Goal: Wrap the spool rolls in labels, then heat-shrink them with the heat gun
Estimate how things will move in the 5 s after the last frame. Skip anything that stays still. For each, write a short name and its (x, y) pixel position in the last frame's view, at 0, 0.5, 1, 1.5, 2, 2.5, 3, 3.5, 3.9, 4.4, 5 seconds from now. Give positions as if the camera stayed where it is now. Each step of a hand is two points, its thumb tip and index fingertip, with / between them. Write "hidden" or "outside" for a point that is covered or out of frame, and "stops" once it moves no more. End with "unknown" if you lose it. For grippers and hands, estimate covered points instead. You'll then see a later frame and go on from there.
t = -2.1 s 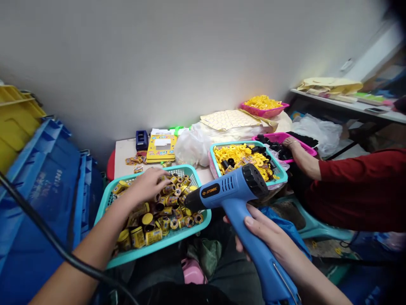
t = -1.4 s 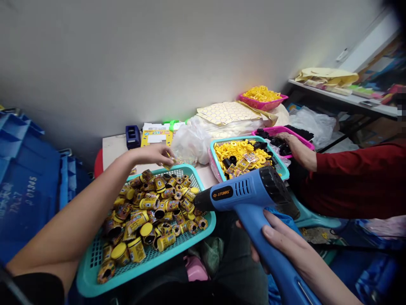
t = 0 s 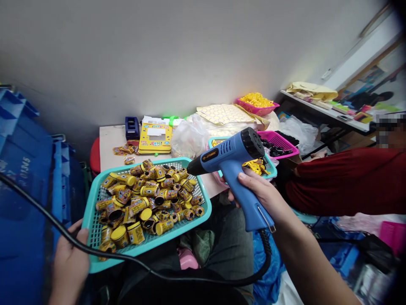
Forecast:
blue heat gun: (231, 164) (229, 192) (222, 197) (217, 203) (220, 202) (220, 203) (204, 213) (206, 215) (209, 216) (212, 219) (216, 212)
right hand: (235, 173)/(228, 177) (245, 212)/(230, 205) (236, 219)/(228, 205) (231, 232)/(232, 212) (233, 230)/(235, 210) (232, 231)/(234, 213) (217, 243)/(214, 221) (217, 245)/(216, 222) (221, 244)/(218, 224) (224, 247)/(218, 229) (225, 239)/(212, 225)

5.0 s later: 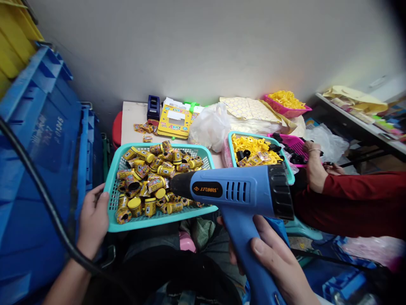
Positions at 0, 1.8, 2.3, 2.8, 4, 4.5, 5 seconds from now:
blue heat gun: (239, 203) hidden (247, 190) (244, 192) (273, 202) (269, 202) (263, 199)
teal basket of labeled spools: (160, 185) (161, 184) (162, 187) (162, 186) (172, 184) (172, 184) (165, 185)
left hand: (108, 193)/(106, 185) (107, 192)/(106, 186) (108, 193)/(105, 185) (108, 190)/(107, 184) (190, 177)/(196, 166) (125, 182)/(120, 173) (109, 187)/(106, 178)

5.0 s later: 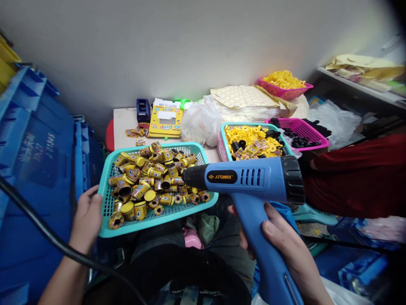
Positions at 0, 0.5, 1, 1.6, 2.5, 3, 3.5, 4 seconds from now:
blue heat gun: (250, 191) (231, 202) (234, 203) (250, 191) (258, 199) (248, 201) (239, 204) (239, 205)
left hand: (100, 195)/(99, 186) (102, 195)/(99, 186) (101, 195)/(99, 186) (162, 207)/(167, 205) (156, 200)/(156, 191) (100, 196)/(92, 186) (106, 194)/(100, 185) (107, 194)/(100, 185)
right hand: (262, 217)/(240, 205) (246, 232)/(231, 216) (245, 234)/(242, 214) (259, 218)/(254, 202) (274, 227)/(254, 214) unknown

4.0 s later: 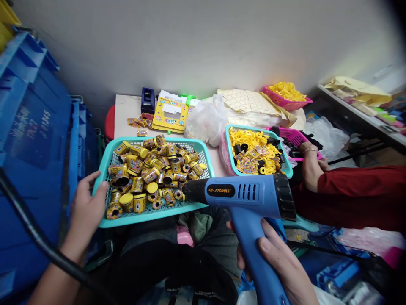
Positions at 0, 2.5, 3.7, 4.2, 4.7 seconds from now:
blue heat gun: (245, 205) hidden (165, 147) (165, 168) (174, 162)
teal basket of labeled spools: (156, 180) (155, 182) (150, 184) stops
left hand: (106, 182)/(98, 172) (143, 174)/(146, 170) (97, 184)/(97, 176) stops

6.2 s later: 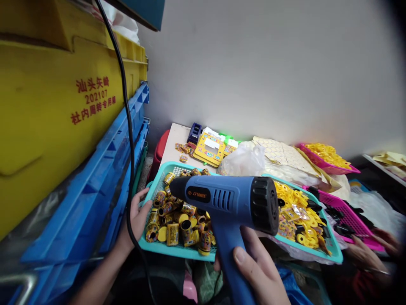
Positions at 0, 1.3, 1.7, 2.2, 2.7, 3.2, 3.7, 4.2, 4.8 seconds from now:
blue heat gun: (226, 212) (243, 196) (246, 196) (255, 190) (238, 170) (233, 165) (230, 165) (219, 170) (252, 192)
right hand: (236, 239)/(228, 217) (252, 223)/(247, 204) (255, 221)/(250, 205) (262, 210)/(251, 194) (243, 185)/(236, 171) (236, 181)/(228, 167) (232, 178)/(225, 165) (225, 185)/(215, 173) (263, 215)/(246, 198)

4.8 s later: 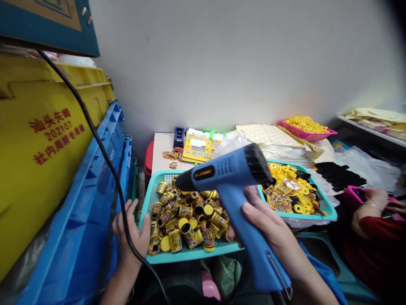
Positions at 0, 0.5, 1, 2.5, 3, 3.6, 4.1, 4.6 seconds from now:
blue heat gun: (231, 181) (279, 189) (274, 200) (213, 150) (210, 149) (213, 147) (223, 152) (216, 165)
left hand: (146, 211)/(141, 200) (187, 185)/(190, 179) (166, 203)/(175, 184) (154, 205)/(147, 198) stops
right hand: (239, 200)/(230, 188) (299, 214)/(269, 200) (297, 225)/(270, 209) (219, 152)/(214, 159) (214, 151)/(212, 157) (219, 151)/(214, 154) (233, 162)/(225, 155) (224, 177)/(215, 166)

